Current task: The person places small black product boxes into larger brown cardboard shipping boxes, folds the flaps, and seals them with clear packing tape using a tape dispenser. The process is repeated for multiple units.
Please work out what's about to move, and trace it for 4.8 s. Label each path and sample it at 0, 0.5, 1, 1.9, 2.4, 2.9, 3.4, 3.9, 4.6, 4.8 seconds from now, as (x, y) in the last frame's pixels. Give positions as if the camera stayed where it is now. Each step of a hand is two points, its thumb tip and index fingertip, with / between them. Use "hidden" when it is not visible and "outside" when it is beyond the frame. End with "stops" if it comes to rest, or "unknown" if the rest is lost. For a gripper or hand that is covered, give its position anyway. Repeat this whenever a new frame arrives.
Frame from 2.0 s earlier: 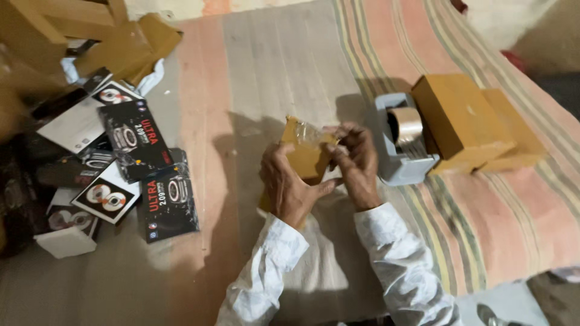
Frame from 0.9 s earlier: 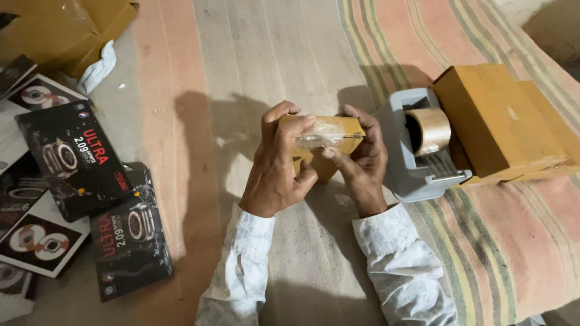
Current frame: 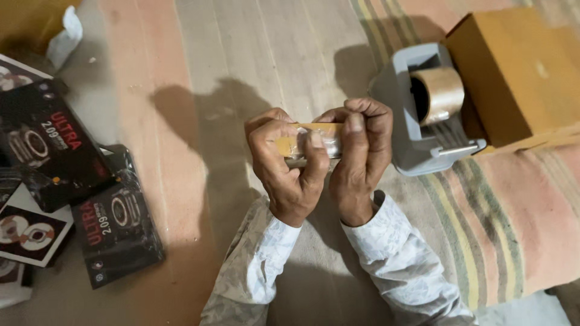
flat brown cardboard box with taped end: (310, 145) (324, 159) (326, 154) (281, 154) (295, 148) (292, 151) (291, 152) (295, 152) (290, 150) (290, 159)
left hand: (313, 137)/(289, 127) (296, 144)/(300, 116) (278, 121)/(278, 118) (253, 144)/(243, 122) (302, 194)/(288, 124) (305, 190)/(277, 125) (267, 134)/(251, 133) (278, 141)/(247, 137) (258, 137)/(244, 147) (260, 151)/(249, 157)
right hand: (356, 121)/(351, 107) (359, 135)/(338, 126) (319, 125)/(328, 108) (289, 139)/(303, 108) (304, 191)/(307, 113) (305, 157)/(311, 112) (328, 126)/(331, 115) (300, 146)/(331, 117) (324, 129)/(336, 134) (323, 132)/(334, 125)

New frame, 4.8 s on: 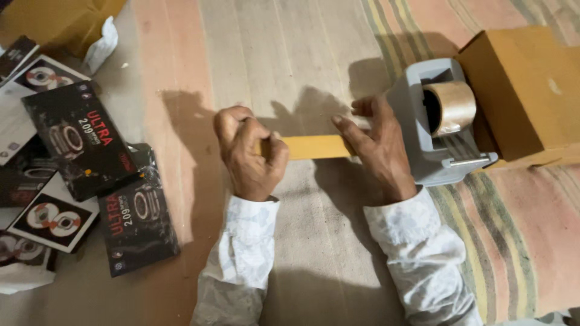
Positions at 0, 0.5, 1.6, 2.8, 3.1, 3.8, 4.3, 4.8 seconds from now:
flat brown cardboard box with taped end: (306, 147) (309, 149) (315, 143) (319, 140) (321, 146) (303, 127) (313, 142) (309, 143)
left hand: (276, 136)/(265, 142) (306, 140)/(282, 111) (294, 122)/(287, 121) (307, 124)/(307, 122) (303, 132)/(283, 117) (307, 168)/(288, 108) (299, 131)/(290, 118) (300, 130)/(282, 124)
right hand: (341, 122)/(353, 115) (310, 153)/(335, 116) (301, 133)/(344, 117) (319, 118)/(323, 113) (343, 113)/(359, 111) (301, 144)/(327, 102) (313, 130)/(345, 107) (305, 129)/(328, 110)

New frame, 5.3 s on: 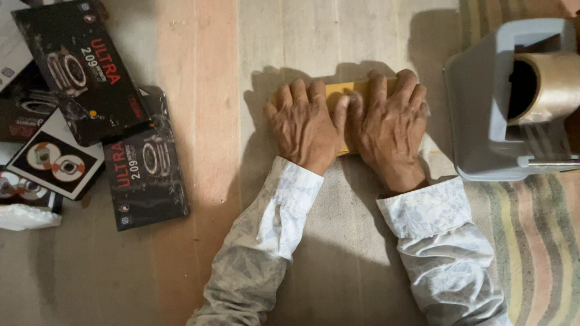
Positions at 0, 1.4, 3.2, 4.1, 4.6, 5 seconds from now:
left hand: (341, 99)/(315, 92) (326, 97)/(309, 81) (299, 75)/(293, 76) outside outside outside
right hand: (356, 94)/(376, 76) (365, 87)/(371, 67) outside (276, 112)/(270, 131) (266, 115)/(265, 133) (272, 111)/(271, 127)

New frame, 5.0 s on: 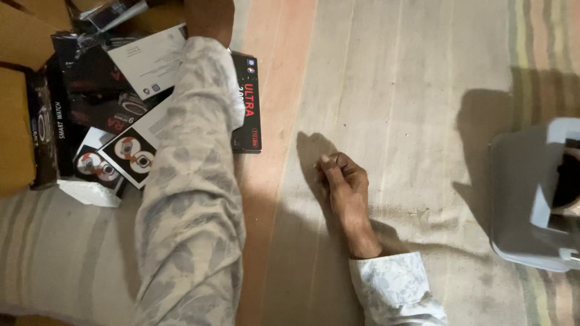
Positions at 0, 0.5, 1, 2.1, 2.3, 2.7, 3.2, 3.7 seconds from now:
flat brown cardboard box with tuck flap: hidden hidden (264, 45) (325, 136) (324, 129) (362, 157) (352, 180) (345, 223)
flat brown cardboard box: hidden hidden (207, 25) (329, 123) stops
left hand: (227, 15)/(210, 1) (224, 24)/(210, 1) (232, 87)/(240, 53) (324, 125)/(302, 94) (296, 148)/(285, 131) (378, 226)/(340, 123) (383, 235)/(344, 151) (397, 242)/(381, 214)
right hand: (323, 160)/(320, 175) (310, 181)/(307, 192) (333, 164)/(328, 172) (321, 189)/(373, 146) (325, 192)/(378, 141) (351, 246)/(348, 176) (436, 181)/(421, 174) (416, 206)/(385, 176)

